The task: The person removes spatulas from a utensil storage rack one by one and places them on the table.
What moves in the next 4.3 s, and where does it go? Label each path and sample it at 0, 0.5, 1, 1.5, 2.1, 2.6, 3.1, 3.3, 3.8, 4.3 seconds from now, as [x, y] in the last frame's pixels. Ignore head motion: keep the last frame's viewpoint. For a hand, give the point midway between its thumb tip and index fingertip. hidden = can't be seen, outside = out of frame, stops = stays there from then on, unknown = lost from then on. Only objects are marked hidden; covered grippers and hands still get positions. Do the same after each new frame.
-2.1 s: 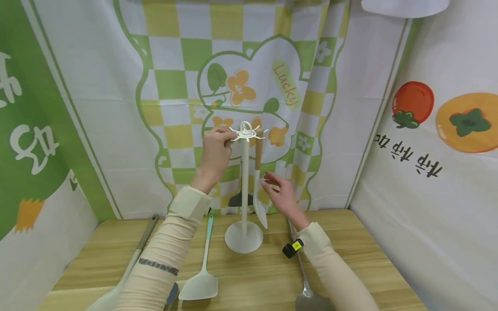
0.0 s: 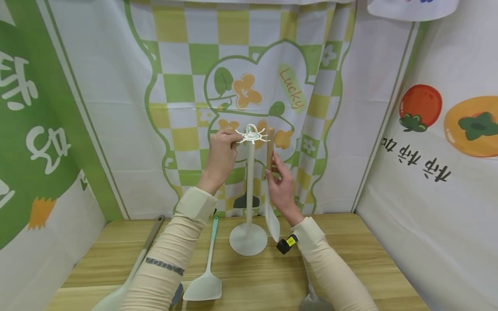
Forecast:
white spatula with wooden handle: [268, 187] [272, 189] [277, 189] [284, 193] [294, 197] [299, 199] [305, 204] [308, 206] [316, 211] [320, 216]
right hand: [263, 161] [267, 162] [273, 163] [278, 165] [287, 168] [292, 171] [297, 175] [300, 177] [306, 181] [309, 185]

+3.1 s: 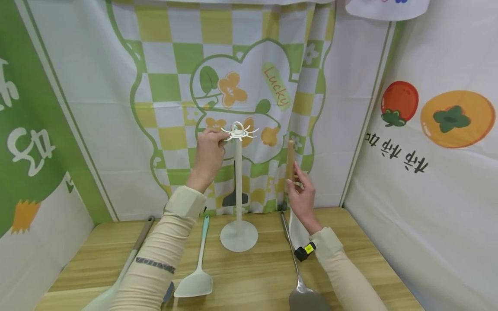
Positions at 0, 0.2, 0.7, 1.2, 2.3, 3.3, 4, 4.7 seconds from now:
white spatula with wooden handle: [291, 199] [294, 200] [302, 205] [306, 210] [316, 223] [321, 233] [324, 239] [324, 242]
right hand: [284, 171] [286, 172] [293, 176] [296, 181] [304, 191] [307, 199] [308, 205] [307, 208]

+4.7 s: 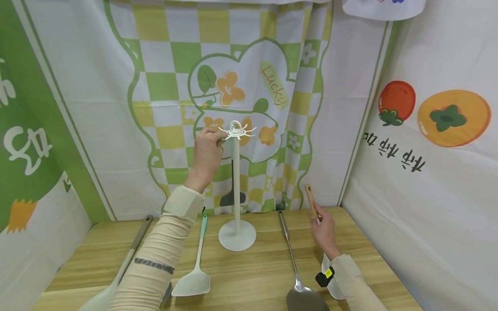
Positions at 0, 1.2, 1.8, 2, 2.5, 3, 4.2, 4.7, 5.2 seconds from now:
right hand: [305, 208] [302, 218] [304, 222] [303, 222] [302, 229] [302, 228] [298, 216] [290, 209] [266, 185]

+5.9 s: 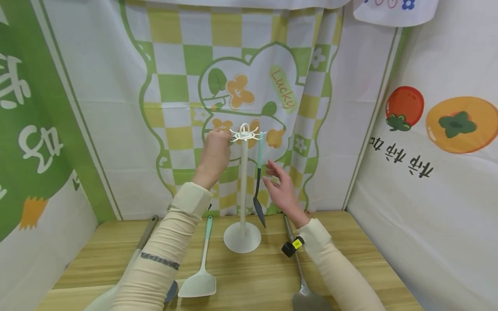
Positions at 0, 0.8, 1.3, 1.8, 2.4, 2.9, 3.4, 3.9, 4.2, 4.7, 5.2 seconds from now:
black spatula with teal handle: [258, 177] [256, 180] [258, 182] [263, 180] [270, 180] [276, 187] [282, 192] [291, 196] [298, 198] [310, 203] [317, 208]
right hand: [259, 168] [251, 161] [254, 160] [258, 157] [264, 156] [269, 161] [275, 163] [284, 167] [289, 169] [299, 174] [306, 179]

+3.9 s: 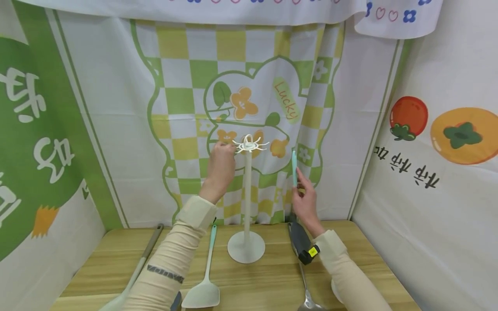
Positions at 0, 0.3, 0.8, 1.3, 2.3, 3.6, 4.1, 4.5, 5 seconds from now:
black spatula with teal handle: [295, 205] [302, 207] [314, 213] [321, 217] [338, 226] [354, 241] [356, 244] [358, 246] [357, 249]
right hand: [287, 176] [293, 178] [303, 183] [310, 188] [324, 196] [337, 212] [339, 217] [340, 219] [340, 221]

